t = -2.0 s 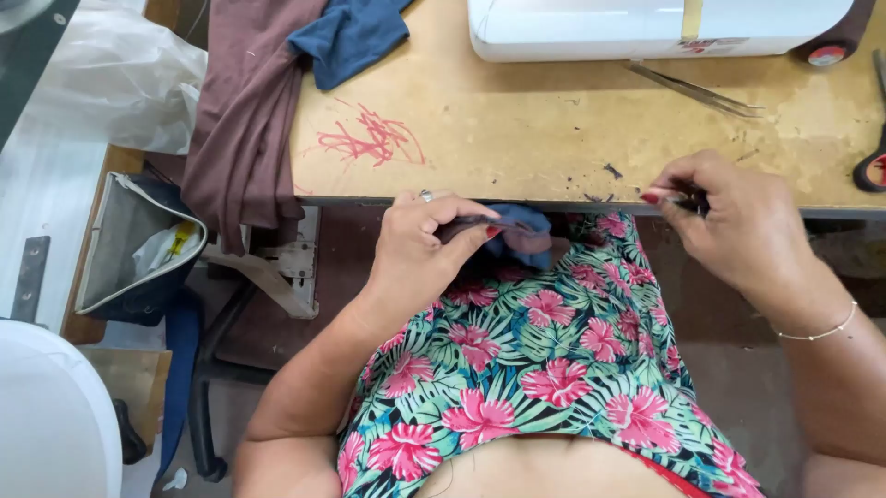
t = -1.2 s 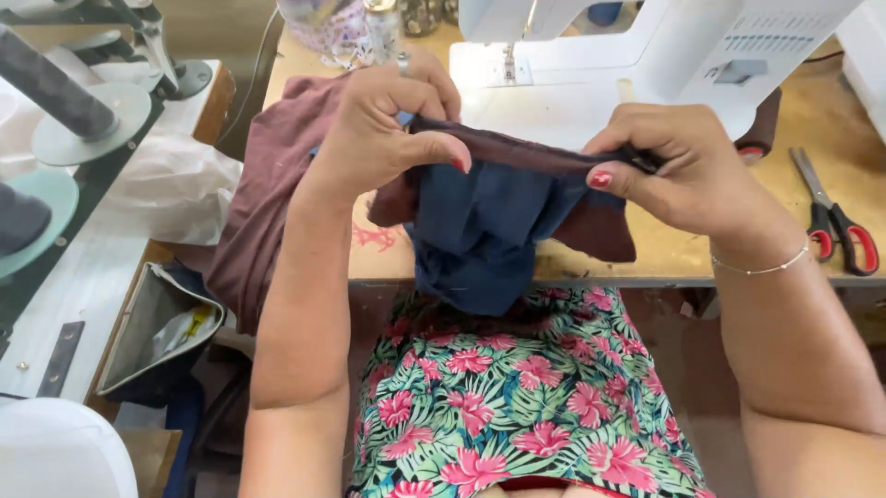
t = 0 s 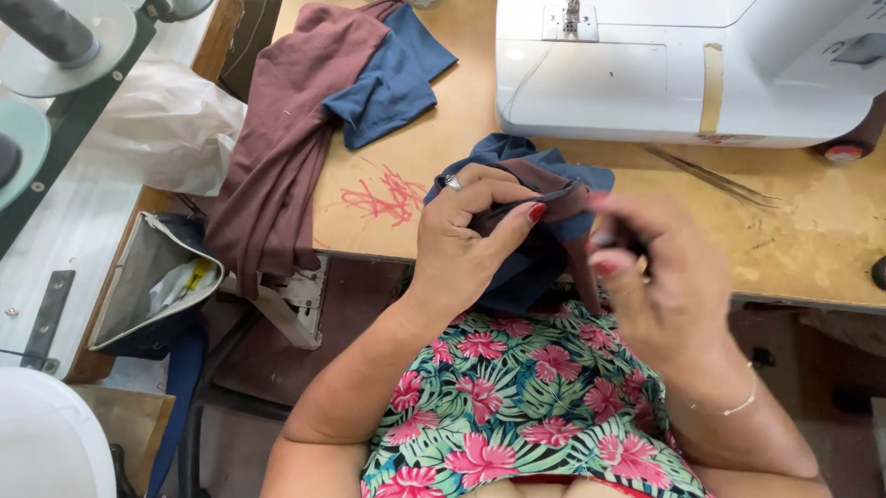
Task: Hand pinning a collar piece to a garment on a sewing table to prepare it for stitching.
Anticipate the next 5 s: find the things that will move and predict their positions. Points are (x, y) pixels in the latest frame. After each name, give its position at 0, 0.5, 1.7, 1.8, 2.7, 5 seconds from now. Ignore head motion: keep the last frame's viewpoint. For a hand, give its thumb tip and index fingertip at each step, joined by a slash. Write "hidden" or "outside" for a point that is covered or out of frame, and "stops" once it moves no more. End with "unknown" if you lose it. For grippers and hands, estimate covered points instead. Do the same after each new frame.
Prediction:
blue garment with maroon collar: (533, 214) (517, 207) (518, 197) (516, 198) (527, 210) (527, 235)
small black thread snips: (626, 246) (578, 226) (588, 229) (591, 227) (629, 255) hidden
left hand: (534, 206)/(537, 200) (525, 211)/(538, 210) (539, 223)/(549, 221) (549, 235)/(552, 224) (520, 218)/(512, 229) (465, 123)/(455, 124)
right hand: (612, 233)/(608, 186) (556, 228)/(569, 188) (561, 217)/(562, 191) (563, 215)/(564, 191) (589, 248)/(587, 265) unknown

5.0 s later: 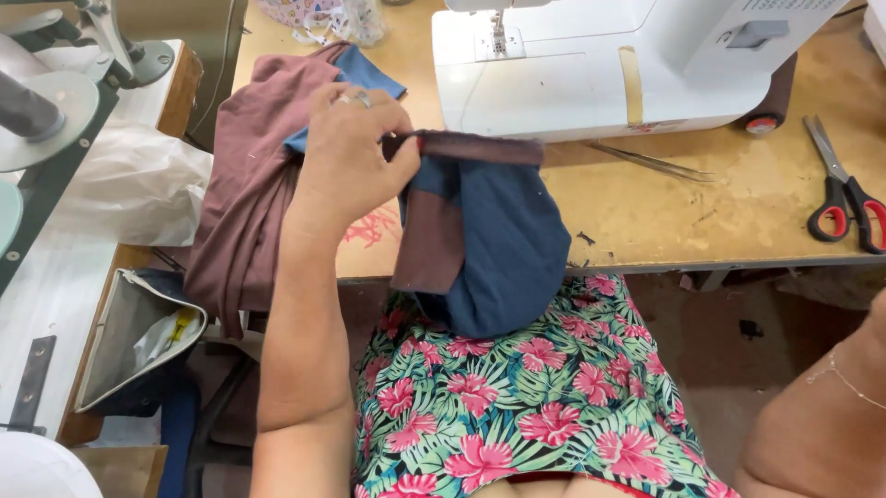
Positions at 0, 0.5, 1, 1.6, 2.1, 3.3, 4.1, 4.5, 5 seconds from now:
blue garment with maroon collar: (485, 232) (503, 234) (501, 240) (462, 252) (481, 243) (484, 241) (489, 253) stops
small black thread snips: hidden (757, 198) (624, 210) (670, 186) (712, 164) hidden (567, 229) (573, 226) (585, 219)
left hand: (412, 139)/(404, 141) (506, 153)/(510, 129) (529, 241)/(493, 250) (436, 295)/(407, 296) (525, 234)/(481, 243) (498, 288)/(467, 289) (468, 227)/(469, 205) (483, 232)/(476, 207) (477, 236)/(463, 212)

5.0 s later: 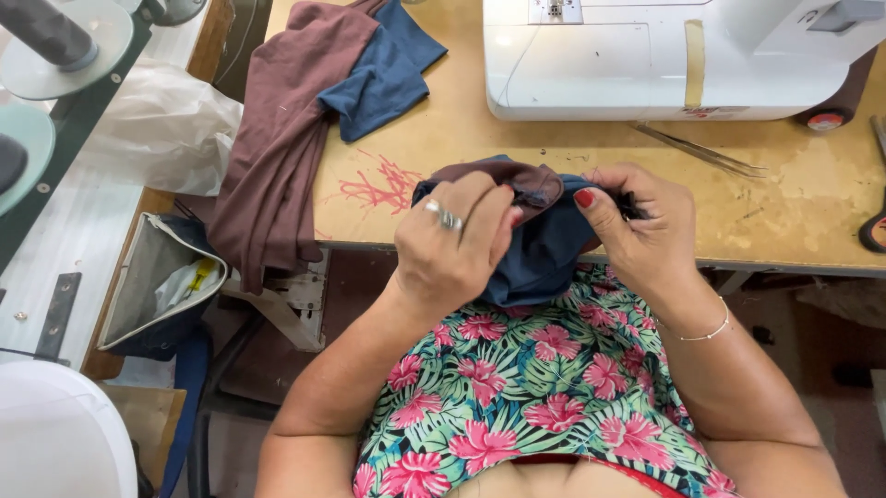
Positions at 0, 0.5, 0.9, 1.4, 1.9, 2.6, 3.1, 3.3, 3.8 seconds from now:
blue garment with maroon collar: (526, 232) (522, 229) (526, 221) (509, 224) (548, 181) (533, 214) (532, 217) (537, 218) (514, 224)
small black thread snips: (630, 205) (640, 196) (659, 184) (581, 181) (713, 152) (654, 183) (641, 196) (634, 202) (601, 229)
left hand: (520, 211)/(504, 185) (479, 183)/(489, 199) (516, 253)/(510, 254) (465, 165)/(474, 143) (508, 6)/outside (488, 119)/(502, 100) (496, 116)/(497, 99) (519, 172)/(524, 159) (509, 204)/(516, 197)
right hand: (583, 185)/(577, 185) (608, 171)/(601, 173) (616, 160)/(628, 139) (544, 183)/(565, 139) (652, 163)/(651, 157) (604, 183)/(606, 185) (590, 194)/(589, 193) (582, 192)/(585, 191) (563, 208)/(545, 198)

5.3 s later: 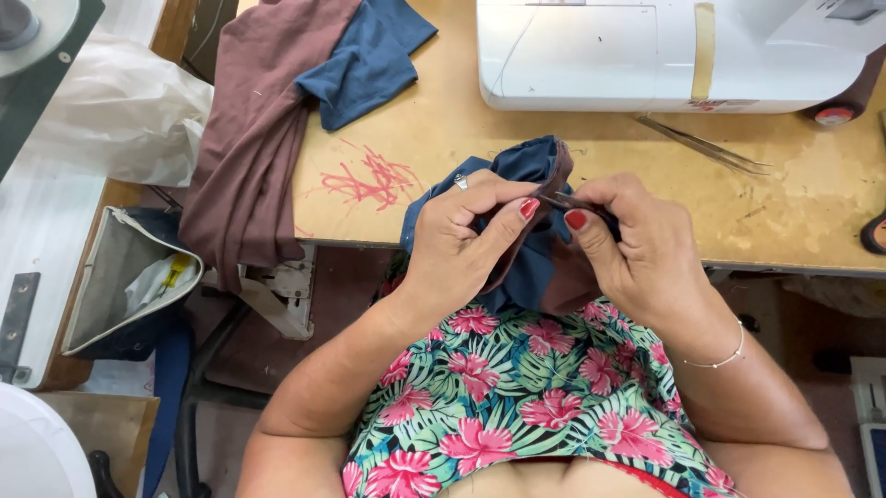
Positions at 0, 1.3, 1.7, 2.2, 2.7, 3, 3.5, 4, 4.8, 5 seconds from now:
small black thread snips: (584, 210) (592, 211) (684, 298) (606, 209) (676, 199) (576, 243) (637, 221) (621, 213) (586, 230) (585, 231)
left hand: (529, 203)/(542, 190) (553, 231)/(554, 217) (523, 203)/(509, 204) (536, 220)/(535, 214) (522, 224)/(528, 209) (529, 225)/(545, 202) (522, 216)/(523, 175) (534, 227)/(541, 178) (528, 224)/(530, 190) (527, 225)/(528, 194)
right hand: (580, 215)/(584, 202) (561, 212)/(576, 231) (670, 305)/(660, 299) (534, 225)/(569, 202) (605, 179)/(632, 173) (582, 194)/(558, 189) (601, 195)/(598, 190) (586, 203)/(592, 190) (567, 221)/(561, 222) (565, 223)/(560, 226)

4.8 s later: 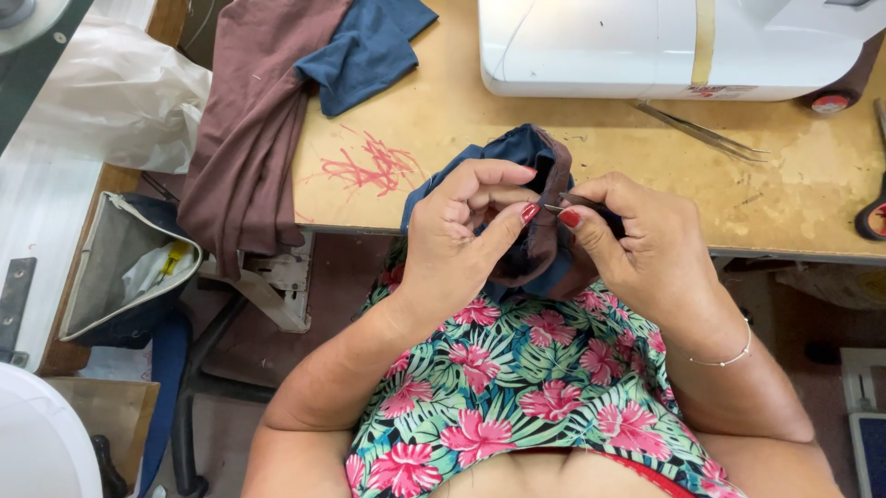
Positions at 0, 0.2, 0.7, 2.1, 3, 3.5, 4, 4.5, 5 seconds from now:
blue garment with maroon collar: (518, 210) (516, 210) (500, 209) (511, 220) (532, 237) (534, 235) (533, 235) (519, 233) (529, 236)
small black thread snips: (588, 213) (587, 214) (584, 216) (628, 213) (616, 227) (674, 197) (660, 191) (591, 246) (667, 210)
left hand: (531, 206)/(533, 171) (530, 207)/(532, 176) (544, 237)/(541, 195) (525, 206)/(517, 150) (525, 188)/(572, 166) (522, 198)/(537, 193) (532, 224)/(528, 211) (536, 214)/(545, 204) (532, 211)/(534, 214)
right hand: (570, 204)/(563, 205) (568, 206)/(562, 209) (551, 208)/(565, 221) (573, 197)/(591, 182) (568, 220)/(567, 212) (624, 188)/(619, 187) (604, 188)/(603, 188) (570, 202)/(561, 188) (639, 176)/(628, 175)

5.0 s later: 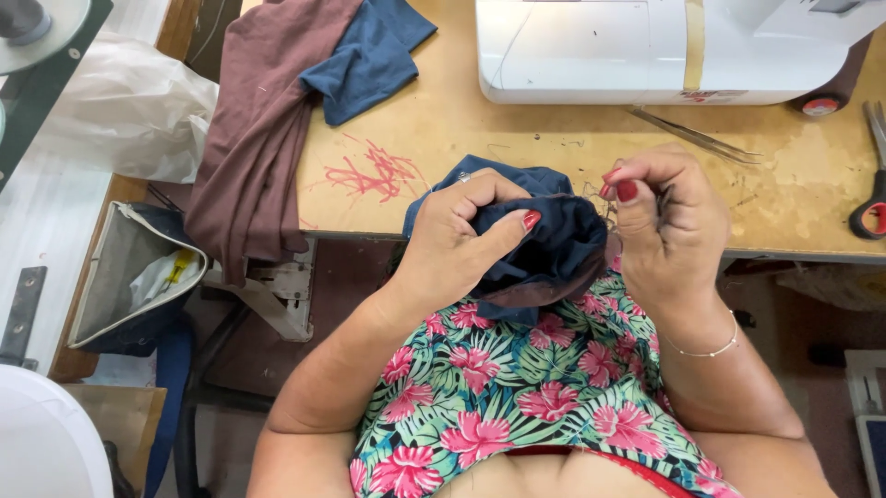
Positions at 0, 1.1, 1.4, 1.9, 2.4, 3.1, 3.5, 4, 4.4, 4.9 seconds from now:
small black thread snips: (659, 210) (633, 222) (633, 231) (656, 233) (631, 246) (610, 269) (626, 261) (615, 266) (621, 269) (556, 277)
left hand: (528, 213)/(530, 216) (510, 209)/(513, 211) (546, 219)/(551, 214) (536, 206)/(532, 209) (537, 235)/(520, 226) (544, 245)/(544, 248) (539, 247)/(542, 255) (540, 246)/(540, 251) (531, 248)/(526, 253) (522, 246)/(526, 247)
right hand: (631, 178)/(621, 177) (584, 217)/(581, 219) (577, 232)/(569, 223) (596, 235)/(580, 209) (576, 247)/(571, 232) (561, 247)/(565, 238) (568, 249)/(567, 248) (562, 246)/(561, 243) (593, 284)/(575, 266) (553, 293)/(545, 257)

